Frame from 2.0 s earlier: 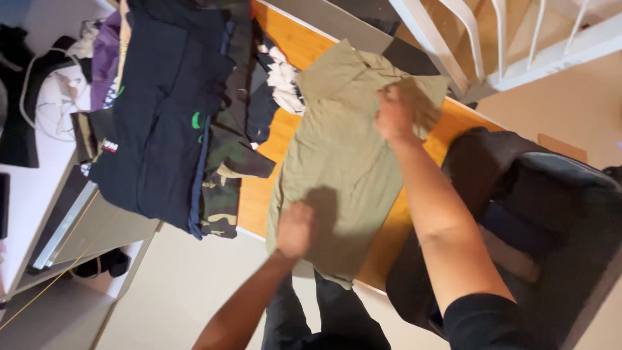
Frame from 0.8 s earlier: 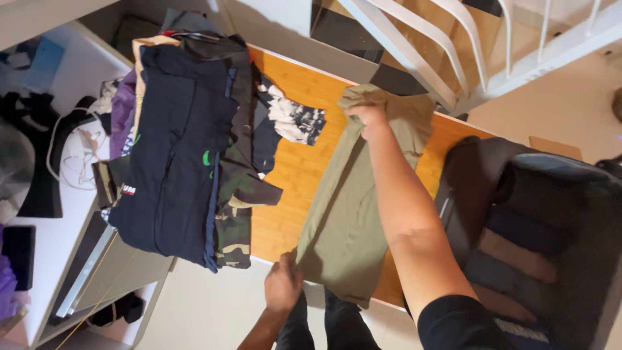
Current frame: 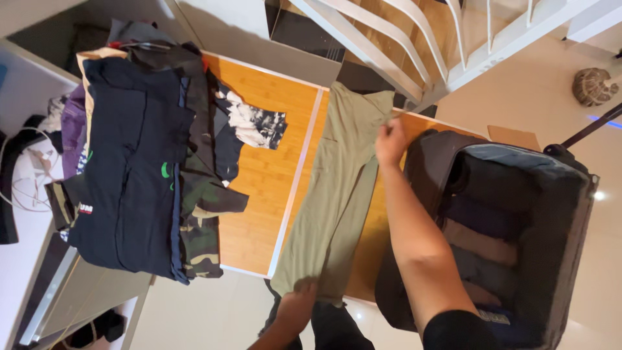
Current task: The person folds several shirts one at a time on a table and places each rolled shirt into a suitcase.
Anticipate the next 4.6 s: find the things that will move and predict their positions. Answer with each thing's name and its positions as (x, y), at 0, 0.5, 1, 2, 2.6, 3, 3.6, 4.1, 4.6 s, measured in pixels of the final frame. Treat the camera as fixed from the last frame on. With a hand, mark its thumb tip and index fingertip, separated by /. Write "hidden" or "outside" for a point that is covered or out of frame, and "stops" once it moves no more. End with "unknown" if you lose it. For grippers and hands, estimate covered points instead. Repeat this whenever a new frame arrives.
olive green t-shirt: (337, 192) (339, 193) (352, 180) (347, 188) (347, 189) (346, 187) (346, 188) (346, 186) (348, 198)
left hand: (307, 302)/(312, 285) (312, 293)/(309, 283) (302, 264)/(296, 247) (284, 282)/(289, 274) (284, 281)/(285, 277) (284, 282)/(285, 276) (283, 285)/(285, 281) (284, 279)/(276, 273) (278, 292)/(284, 279)
right hand: (383, 123)/(387, 125) (355, 178)/(362, 168) (348, 265)/(358, 260) (343, 299)/(348, 288) (343, 299)/(349, 295) (340, 291)/(348, 288) (340, 292)/(340, 295) (338, 285)/(350, 275) (345, 306)/(352, 299)

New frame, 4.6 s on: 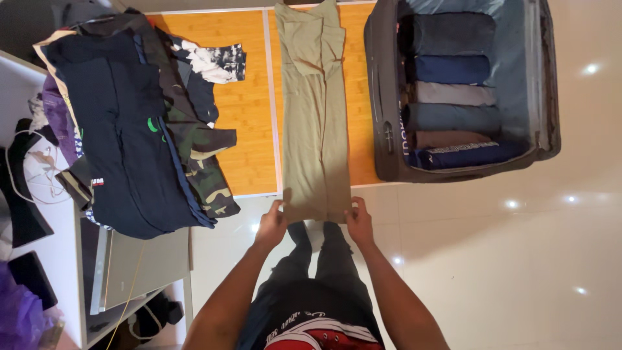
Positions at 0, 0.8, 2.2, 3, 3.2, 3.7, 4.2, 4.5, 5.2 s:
olive green t-shirt: (315, 115) (316, 116) (315, 108) (317, 100) (317, 96) (317, 88) (318, 84) (317, 77) (315, 72)
left hand: (283, 218)/(284, 206) (284, 202)/(280, 202) (305, 194)/(301, 181) (304, 182)/(308, 171) (303, 170)/(306, 165) (309, 162)/(310, 154) (309, 149)/(308, 134) (309, 135)/(309, 126) (307, 121)/(310, 111)
right hand: (347, 212)/(351, 204) (349, 201)/(355, 198) (329, 195)/(327, 184) (329, 178)/(329, 164) (328, 179)/(326, 163) (334, 160)/(328, 147) (331, 146)/(327, 136) (328, 139)/(329, 122) (325, 124)/(325, 104)

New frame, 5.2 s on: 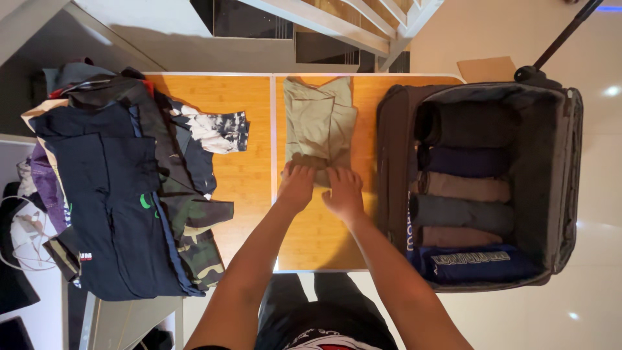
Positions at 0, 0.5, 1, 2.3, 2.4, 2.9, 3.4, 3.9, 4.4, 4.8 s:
olive green t-shirt: (320, 134) (316, 151) (315, 158) (312, 162) (311, 161) (305, 204) (350, 248) (426, 249) (419, 240) (433, 243)
left hand: (308, 184)/(312, 173) (309, 197)/(313, 183) (312, 195)/(313, 174) (303, 158)/(299, 149) (301, 158)/(291, 147) (293, 188)/(295, 176) (332, 229)/(329, 215) (401, 246)/(394, 232) (402, 243)/(404, 227) (432, 266)/(427, 249)
right hand: (327, 191)/(329, 170) (330, 190)/(327, 180) (326, 195)/(324, 177) (323, 165)/(328, 149) (321, 168)/(329, 151) (314, 220)/(325, 204) (376, 267)/(380, 243) (463, 252)/(451, 235) (443, 239)/(439, 229) (444, 248)/(446, 232)

